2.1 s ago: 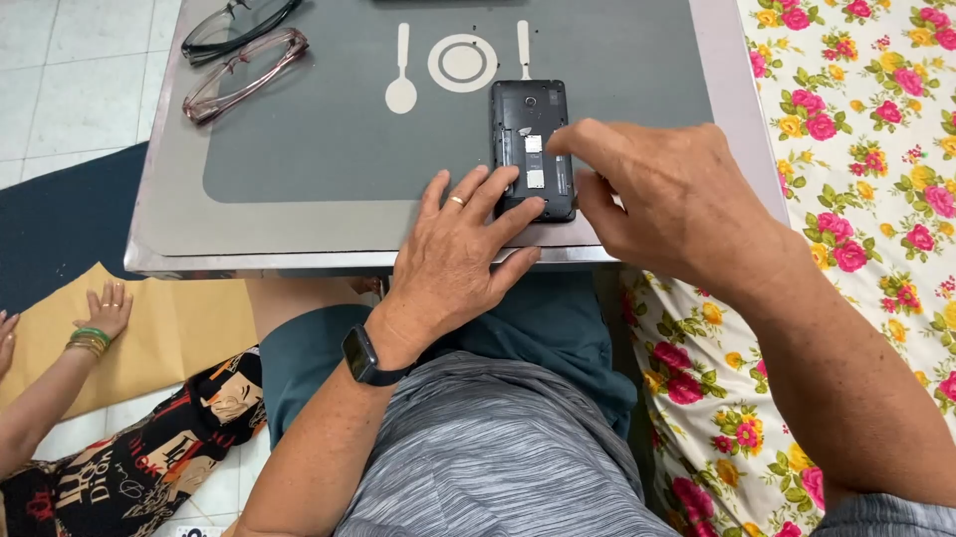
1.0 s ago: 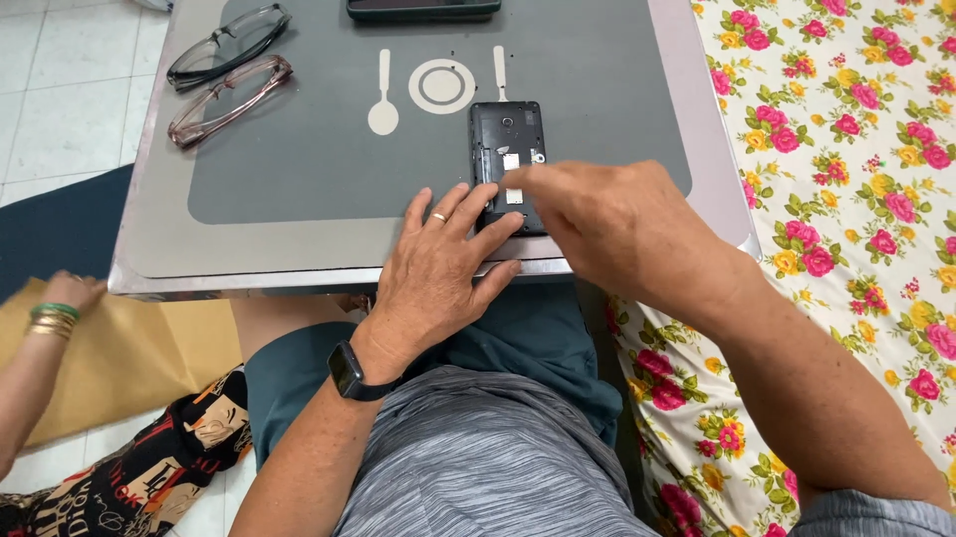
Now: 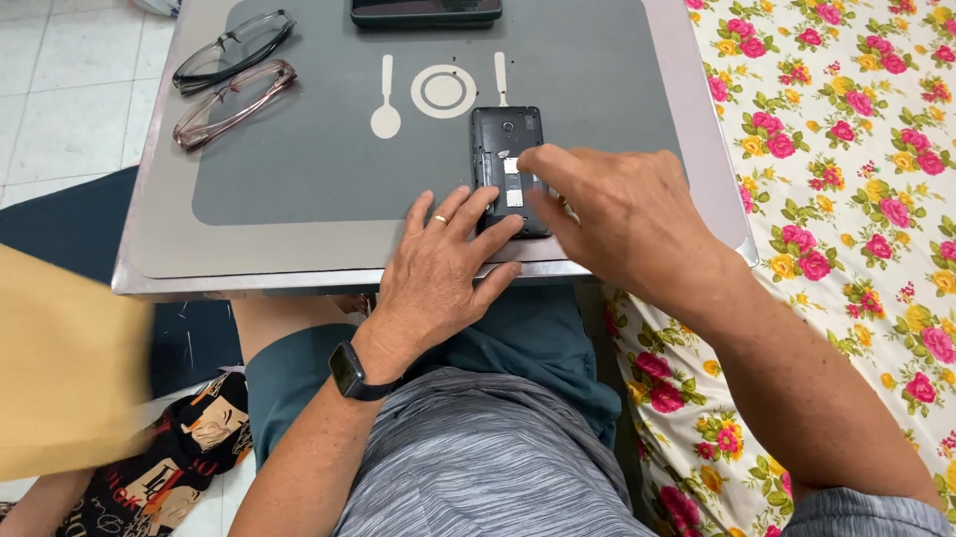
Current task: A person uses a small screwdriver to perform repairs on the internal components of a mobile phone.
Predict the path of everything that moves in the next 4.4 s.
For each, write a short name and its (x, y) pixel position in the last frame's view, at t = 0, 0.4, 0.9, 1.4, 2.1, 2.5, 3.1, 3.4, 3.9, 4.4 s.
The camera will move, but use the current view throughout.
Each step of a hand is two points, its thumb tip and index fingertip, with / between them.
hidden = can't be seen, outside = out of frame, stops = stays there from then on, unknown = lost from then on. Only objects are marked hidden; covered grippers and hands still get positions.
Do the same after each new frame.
left hand: (515, 266)/(517, 220) (514, 266)/(518, 220) (516, 266)/(521, 219) (516, 263)/(518, 219) (515, 266)/(519, 220) (514, 267)/(518, 220) (513, 267)/(518, 219) (515, 266)/(517, 220) (515, 267)/(519, 219) (532, 297)/(525, 222)
right hand: (536, 185)/(534, 169) (544, 180)/(540, 167) (542, 187)/(516, 182) (553, 199)/(524, 168) (565, 189)/(531, 162) (566, 191)/(533, 149) (549, 183)/(540, 177) (568, 197)/(538, 164) (550, 184)/(536, 180) (562, 182)/(534, 183)

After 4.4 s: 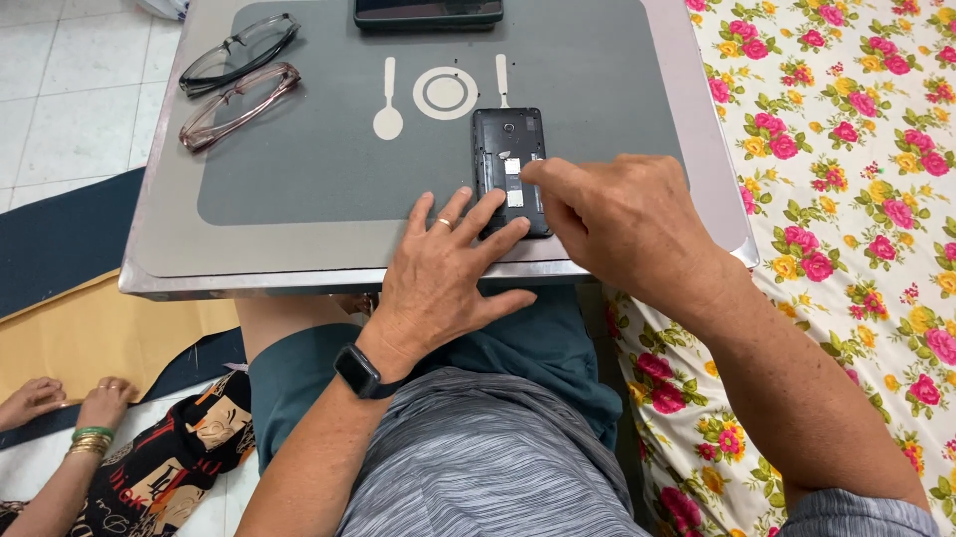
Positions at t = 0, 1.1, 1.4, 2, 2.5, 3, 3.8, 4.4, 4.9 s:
left hand: (531, 296)/(524, 222) (513, 284)/(522, 221) (512, 285)/(524, 222) (514, 284)/(522, 222) (514, 284)/(522, 222) (513, 280)/(524, 219) (513, 283)/(521, 222) (129, 393)/(122, 346) (88, 420)/(77, 372)
right hand: (559, 182)/(532, 183) (564, 188)/(531, 169) (562, 193)/(524, 160) (560, 200)/(512, 175) (558, 195)/(522, 178) (568, 182)/(535, 156) (562, 192)/(530, 170) (574, 191)/(545, 156) (561, 184)/(543, 151)

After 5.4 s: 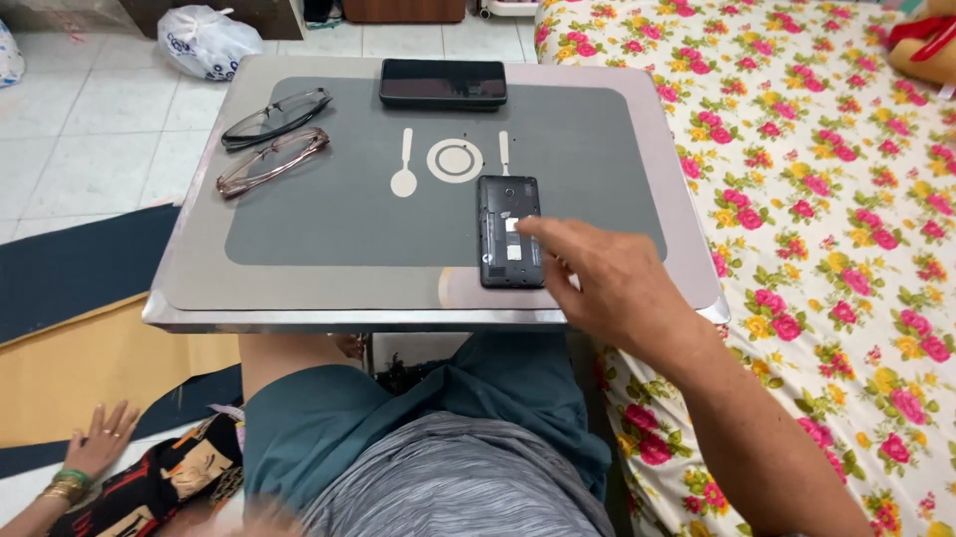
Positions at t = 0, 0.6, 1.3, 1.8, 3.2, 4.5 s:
left hand: (398, 397)/(391, 343) (500, 341)/(518, 280) (489, 340)/(525, 278) (481, 337)/(524, 278) (485, 343)/(524, 279) (490, 341)/(525, 277)
right hand: (553, 260)/(518, 226) (552, 247)/(538, 228) (555, 256)/(523, 226) (557, 255)/(527, 230) (547, 251)/(525, 226) (549, 265)/(500, 236)

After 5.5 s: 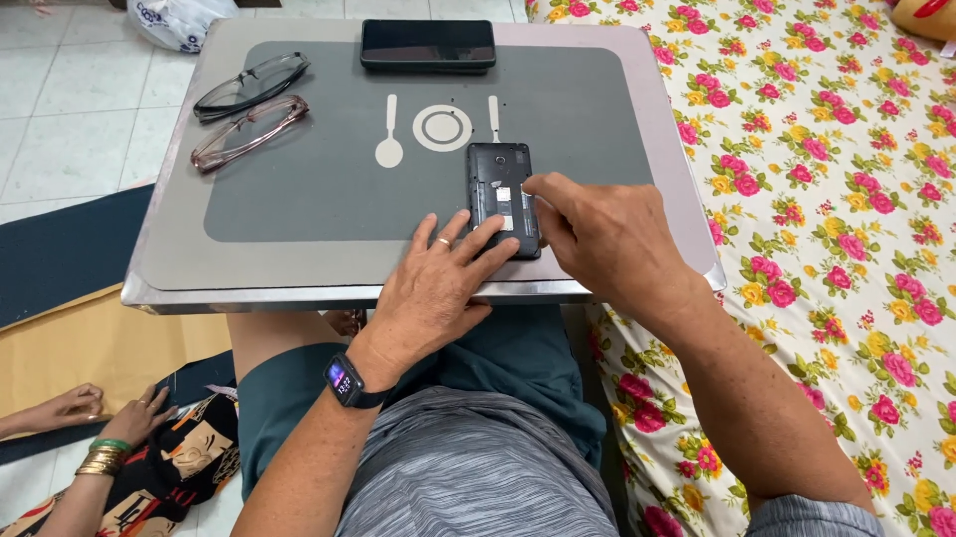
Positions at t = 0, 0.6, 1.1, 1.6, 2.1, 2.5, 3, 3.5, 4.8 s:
right hand: (542, 203)/(524, 188) (546, 212)/(515, 182) (541, 216)/(505, 181) (543, 222)/(501, 183) (541, 205)/(514, 165) (543, 215)/(503, 175) (538, 218)/(549, 208) (558, 210)/(537, 192) (543, 220)/(545, 221)

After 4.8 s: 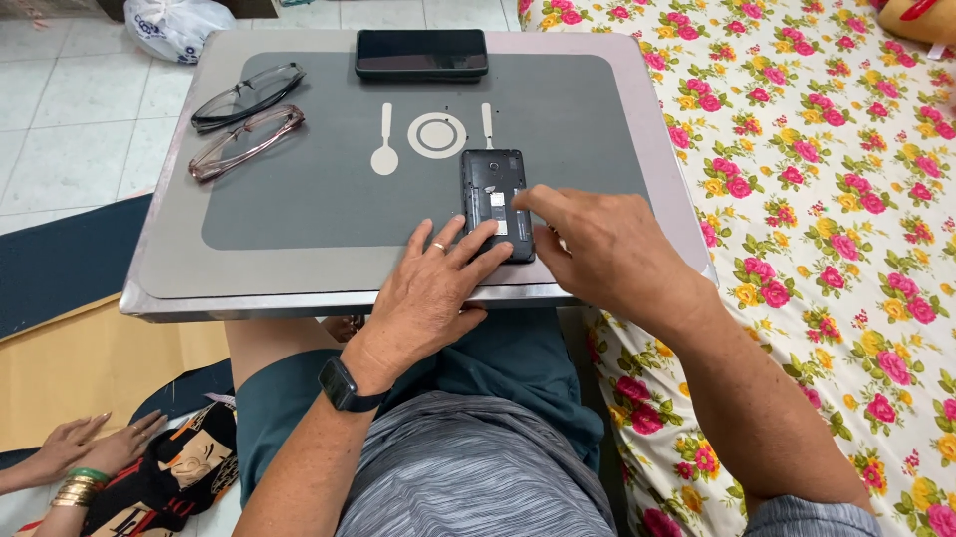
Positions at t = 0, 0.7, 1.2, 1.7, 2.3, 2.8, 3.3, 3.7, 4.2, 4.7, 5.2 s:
small screwdriver: hidden hidden hidden (557, 226) (546, 230) (541, 232) (543, 235) (543, 234) (545, 231) (547, 227) (533, 227)
left hand: (477, 316)/(509, 250) (481, 314)/(511, 249) (483, 312)/(512, 247) (482, 312)/(510, 249) (477, 314)/(508, 248) (470, 308)/(481, 246) (468, 304)/(468, 244) (468, 306)/(468, 244) (476, 310)/(462, 246) (474, 309)/(463, 244) (472, 303)/(473, 242)
right hand: (536, 224)/(537, 225) (531, 224)/(499, 195) (530, 227)/(487, 194) (538, 225)/(500, 193) (529, 215)/(520, 189) (550, 222)/(517, 185) (550, 218)/(519, 188) (537, 213)/(517, 175) (539, 220)/(515, 180) (554, 218)/(519, 181) (546, 227)/(522, 210)

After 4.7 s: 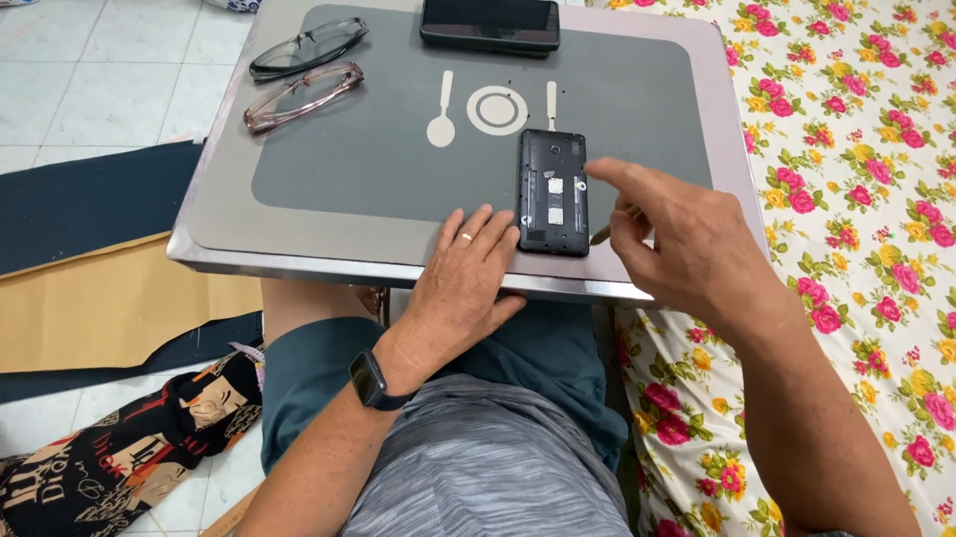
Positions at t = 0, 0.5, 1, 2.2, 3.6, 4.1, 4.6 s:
small screwdriver: (615, 225) (599, 224) (591, 214) (583, 221) (592, 226) (588, 231) (601, 235)
left hand: (517, 299)/(516, 231) (517, 294)/(528, 231) (528, 272)/(528, 230) (524, 283)/(522, 241) (527, 295)/(522, 243) (525, 288)/(518, 240) (519, 297)/(519, 244)
right hand: (624, 217)/(593, 173) (613, 225)/(590, 205) (611, 231)/(597, 200) (597, 223)/(591, 202) (614, 221)/(596, 206) (599, 224)/(594, 208) (610, 209)/(592, 194)

